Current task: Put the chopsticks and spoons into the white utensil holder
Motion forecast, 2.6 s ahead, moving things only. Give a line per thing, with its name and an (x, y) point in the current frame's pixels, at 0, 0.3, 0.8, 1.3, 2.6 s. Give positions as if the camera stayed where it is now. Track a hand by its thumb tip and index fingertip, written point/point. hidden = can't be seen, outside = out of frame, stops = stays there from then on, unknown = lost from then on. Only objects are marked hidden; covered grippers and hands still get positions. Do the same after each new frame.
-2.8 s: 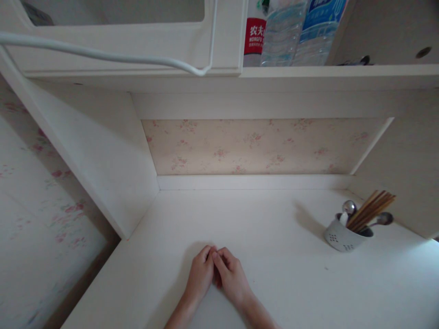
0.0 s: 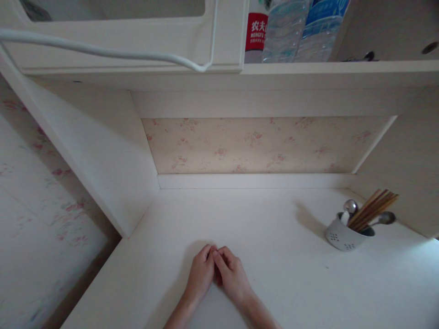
white perforated utensil holder: (346, 235) (346, 235) (346, 235) (346, 235) (324, 230)
white ceramic spoon: (345, 218) (345, 218) (345, 218) (345, 218) (319, 213)
right hand: (214, 251)/(212, 263) (214, 251)/(213, 263) (214, 251)/(213, 263) (238, 255)/(237, 269) (307, 233)/(320, 225)

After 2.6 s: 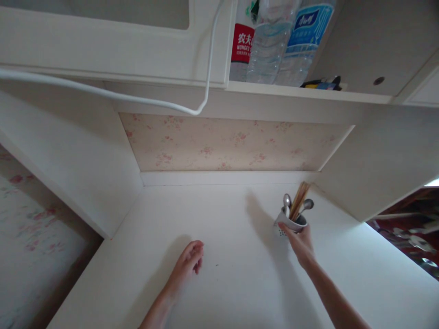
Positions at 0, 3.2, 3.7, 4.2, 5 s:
white perforated utensil holder: (289, 225) (213, 292) (202, 207) (195, 200) (187, 191)
white ceramic spoon: (287, 210) (162, 205) stops
left hand: (203, 247)/(205, 247) (149, 211)/(146, 209) (143, 258)/(140, 246) (149, 257)/(149, 245) (150, 250)/(147, 249)
right hand: (276, 226)/(287, 218) (223, 284)/(213, 274) (197, 212)/(206, 199) unknown

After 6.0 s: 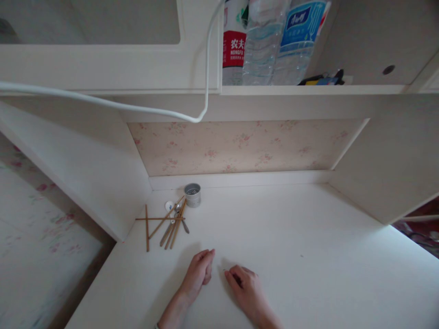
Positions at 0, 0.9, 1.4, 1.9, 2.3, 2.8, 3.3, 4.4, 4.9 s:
white perforated utensil holder: (193, 195) (193, 195) (193, 195) (193, 195) (193, 195) (191, 195) (211, 210) (242, 243) (243, 245)
left hand: (216, 250)/(207, 263) (216, 252)/(209, 267) (216, 252)/(208, 266) (215, 252)/(208, 266) (213, 254)/(206, 269) (213, 256)/(204, 270) (214, 256)/(205, 269) (187, 217)/(182, 209) (184, 217)/(178, 207)
right hand: (226, 271)/(229, 283) (226, 274)/(228, 284) (226, 273)/(228, 284) (226, 261)/(227, 275) (203, 224)/(204, 211) (192, 203)/(195, 195) (217, 212)/(215, 210) (252, 262)/(249, 248) (261, 281)/(261, 262)

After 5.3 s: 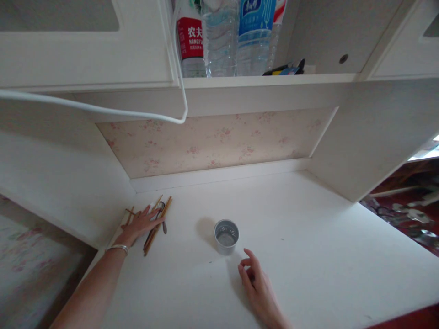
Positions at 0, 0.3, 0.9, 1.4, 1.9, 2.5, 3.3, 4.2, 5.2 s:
metal spoon: (165, 225) (164, 225) (180, 239) (200, 255) stops
wooden chopstick: (141, 216) (140, 218) (172, 248) (180, 254) (173, 250) (169, 244) (232, 200) (225, 216) (225, 216)
wooden chopstick: (150, 219) (150, 219) (150, 219) (150, 219) (150, 219) (150, 219) (150, 219) (184, 254) (214, 205)
right hand: (242, 266)/(243, 252) (241, 266)/(241, 252) (240, 269)/(239, 255) (241, 273)/(239, 266) (186, 277)/(182, 276) (173, 249)/(172, 250) (230, 201)/(230, 199) (226, 238)/(233, 216) (223, 252)/(229, 227)

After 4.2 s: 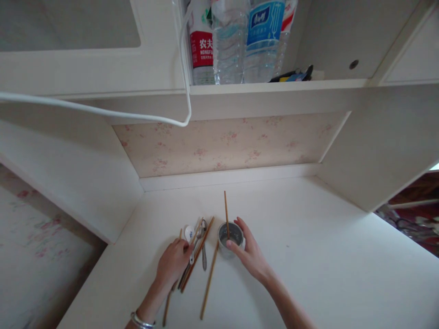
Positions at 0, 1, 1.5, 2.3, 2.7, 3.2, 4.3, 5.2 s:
wooden chopstick: (187, 254) (219, 207) (230, 218) (230, 218) (231, 219) (230, 218) (229, 218) hidden
wooden chopstick: (210, 278) (210, 278) (210, 278) (210, 278) (210, 278) (210, 278) (270, 261) (231, 228)
left hand: (191, 243)/(190, 253) (220, 205)/(220, 206) (227, 221)/(228, 221) (228, 220)/(228, 222) (225, 222)/(224, 220) (227, 251)/(217, 224) (232, 251)/(220, 223) (237, 258)/(231, 231)
right hand: (230, 240)/(237, 219) (226, 254)/(233, 230) (226, 254)/(233, 230) (227, 254)/(233, 230) (226, 254)/(233, 230) (236, 263)/(237, 263) (275, 256)/(274, 257) (238, 229)/(234, 227)

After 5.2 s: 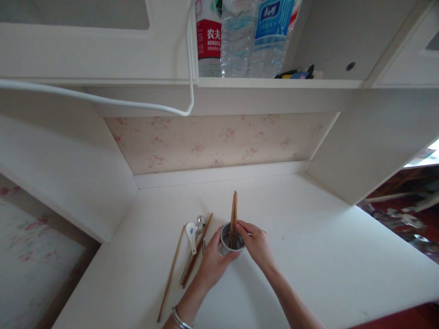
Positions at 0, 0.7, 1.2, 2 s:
wooden chopstick: hidden hidden (201, 246) (232, 212)
left hand: (239, 251)/(232, 225) (204, 237)/(206, 238) (206, 234)/(205, 240) (235, 211)/(234, 213)
right hand: (239, 224)/(234, 222) (244, 245)/(249, 227) (238, 257)/(248, 234) (233, 261)/(244, 236)

